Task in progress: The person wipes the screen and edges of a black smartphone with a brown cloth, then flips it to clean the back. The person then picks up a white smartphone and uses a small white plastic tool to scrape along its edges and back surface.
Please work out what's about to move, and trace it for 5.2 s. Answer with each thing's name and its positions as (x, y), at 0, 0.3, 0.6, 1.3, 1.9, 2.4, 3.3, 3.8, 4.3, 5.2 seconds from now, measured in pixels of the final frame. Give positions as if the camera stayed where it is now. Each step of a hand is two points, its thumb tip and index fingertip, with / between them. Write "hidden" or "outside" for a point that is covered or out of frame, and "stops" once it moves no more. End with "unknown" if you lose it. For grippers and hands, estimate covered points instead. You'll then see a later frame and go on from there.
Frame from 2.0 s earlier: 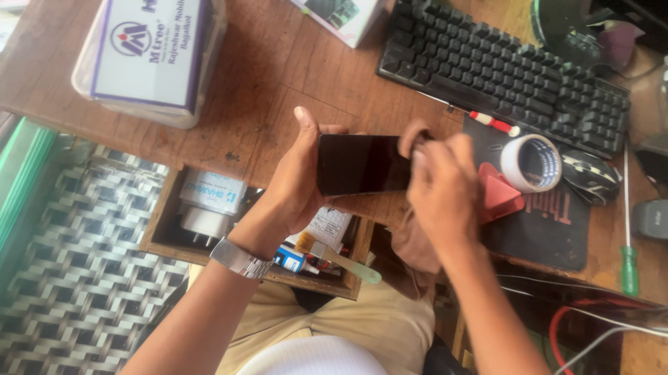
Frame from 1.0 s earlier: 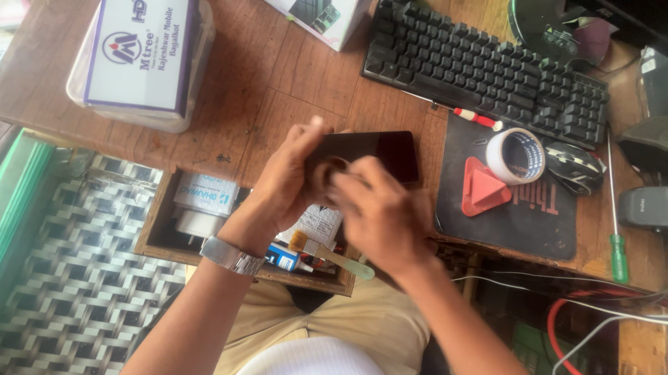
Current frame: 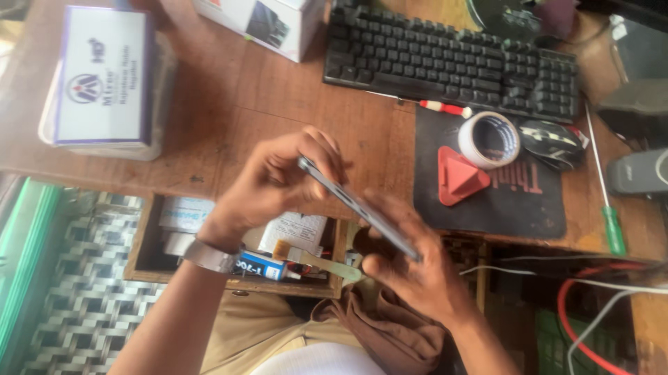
smartphone with black screen and white back: (360, 208) (371, 201) (399, 169) (390, 150) (407, 152) (370, 157) (346, 167) (340, 152) stops
flat white printed packet: (294, 233) (294, 233) (294, 233) (289, 234) (184, 198) (332, 164) (309, 163) stops
small brush with pale green handle: (317, 262) (317, 262) (317, 262) (317, 262) (317, 262) (317, 262) (317, 262) (317, 262) (327, 250) hidden
left hand: (329, 198)/(328, 183) (355, 183)/(367, 138) (232, 148)/(226, 132) (273, 227)/(269, 218) (131, 253)/(128, 227) (343, 188)/(328, 174) (325, 189)/(317, 183) (273, 178)/(278, 167) (275, 279)/(284, 256) (286, 290)/(283, 267)
right hand: (362, 267)/(369, 198) (410, 237)/(370, 208) (412, 209)/(414, 168) (404, 197)/(403, 158) (429, 189)/(414, 159) (361, 193)/(383, 147) (351, 235)/(369, 160) (364, 222)/(388, 163) (365, 265)/(363, 243) (336, 252)/(334, 235)

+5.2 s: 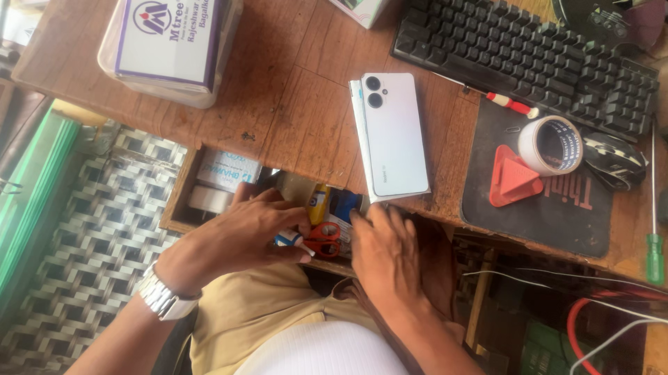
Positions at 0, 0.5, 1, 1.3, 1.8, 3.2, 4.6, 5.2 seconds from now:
blue T-7000 glue tube: (286, 237) (283, 240) (238, 209) (241, 193) (259, 202) (266, 188) (290, 220) (290, 220)
flat silvery pry tool: hidden hidden hidden hidden hidden hidden (493, 192) (473, 183)
left hand: (308, 263)/(305, 240) (303, 280)/(306, 228) (275, 229)/(271, 203) (277, 204)/(257, 181) (282, 191)/(258, 174) (320, 258)/(313, 246) (367, 224)/(370, 140) (373, 230)/(374, 79)
right hand: (357, 234)/(357, 217) (343, 221)/(339, 206) (343, 220)/(337, 204) (337, 215)/(339, 206) (331, 217)/(332, 212) (331, 231)/(333, 219) (447, 199)/(459, 184) (427, 171)/(436, 163)

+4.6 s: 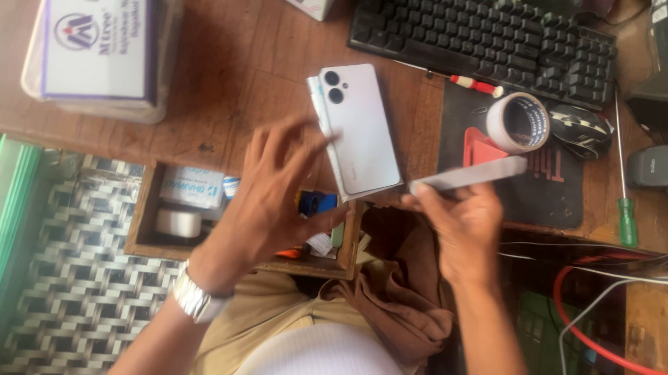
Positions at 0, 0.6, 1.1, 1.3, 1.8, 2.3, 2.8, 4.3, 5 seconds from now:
smartphone with black screen and white back: (360, 128) (360, 128) (360, 130) (360, 130) (360, 131) (360, 130) (363, 130) (364, 143) (368, 142)
flat silvery pry tool: (468, 175) (447, 168) (447, 169) (447, 171) (429, 188) (427, 200) (440, 195) (423, 141) (397, 109)
left hand: (345, 222)/(338, 137) (353, 227)/(335, 73) (354, 227)/(331, 75) unknown
right hand: (423, 187)/(434, 171) (401, 162)/(410, 152) (403, 161)/(411, 153) (403, 159)/(411, 152) (403, 162)/(411, 162) (405, 168)/(415, 173) (412, 171)/(418, 171) (419, 146)/(420, 115) (395, 111)/(395, 85)

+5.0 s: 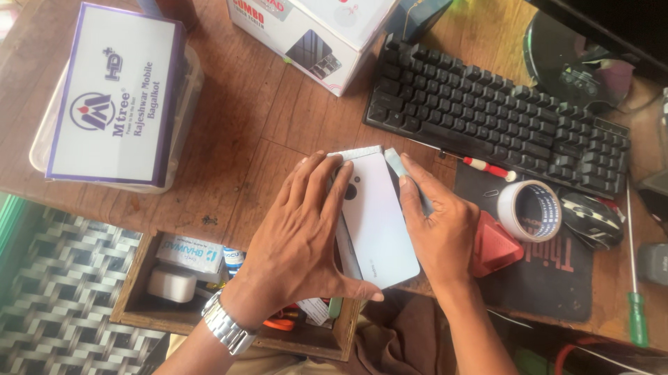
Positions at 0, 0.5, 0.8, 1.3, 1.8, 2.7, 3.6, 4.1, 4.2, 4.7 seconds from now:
smartphone with black screen and white back: (376, 221) (376, 223) (373, 223) (371, 224) (372, 224) (362, 219) (356, 214) stops
flat silvery pry tool: (407, 179) (409, 177) (402, 173) (394, 172) (396, 178) (399, 163) (393, 182) (390, 192) (390, 194) (388, 187)
left hand: (382, 306)/(340, 163) (379, 310)/(340, 165) (378, 311)/(338, 164) (377, 314)/(335, 166) (375, 315)/(337, 165) (351, 295)/(346, 156) (358, 298)/(342, 158) (356, 300)/(337, 164) (356, 301)/(336, 164) (357, 293)/(339, 162)
right hand: (405, 181)/(406, 155) (401, 180)/(404, 157) (399, 176)/(394, 157) (395, 177)/(388, 158) (398, 185)/(388, 166) (400, 162)/(416, 143) (386, 188)/(381, 154) (387, 204)/(381, 181) (386, 206)/(381, 183) (386, 200)/(379, 176)

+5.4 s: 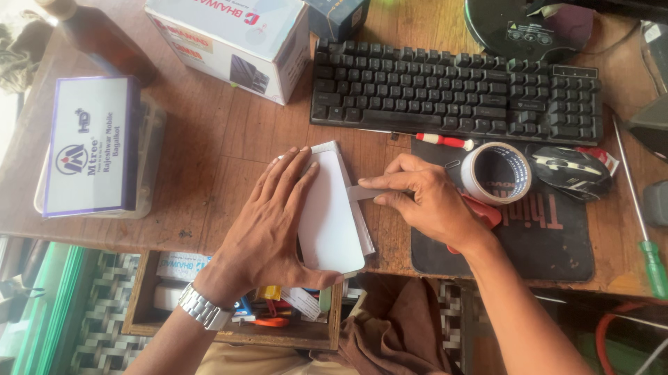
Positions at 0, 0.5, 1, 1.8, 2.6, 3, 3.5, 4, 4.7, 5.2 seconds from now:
smartphone with black screen and white back: (329, 213) (327, 214) (326, 213) (325, 212) (333, 216) (333, 217) (339, 218) (342, 216) (342, 209) (341, 206)
flat silvery pry tool: (371, 192) (369, 195) (371, 198) (391, 196) (393, 175) (394, 174) (402, 171) stops
left hand: (343, 285)/(310, 164) (340, 286)/(310, 163) (342, 283)/(308, 163) (339, 288)/(345, 178) (350, 245)/(348, 183) (345, 187)/(343, 174) (359, 190)/(356, 175) (364, 190)/(356, 175) (366, 185)/(357, 172) (365, 181)/(357, 167)
right hand: (377, 202)/(362, 182) (376, 204)/(360, 185) (375, 206)/(360, 188) (387, 203)/(386, 146) (365, 189)/(365, 177) (367, 188)/(368, 179) (372, 189)/(372, 181) stops

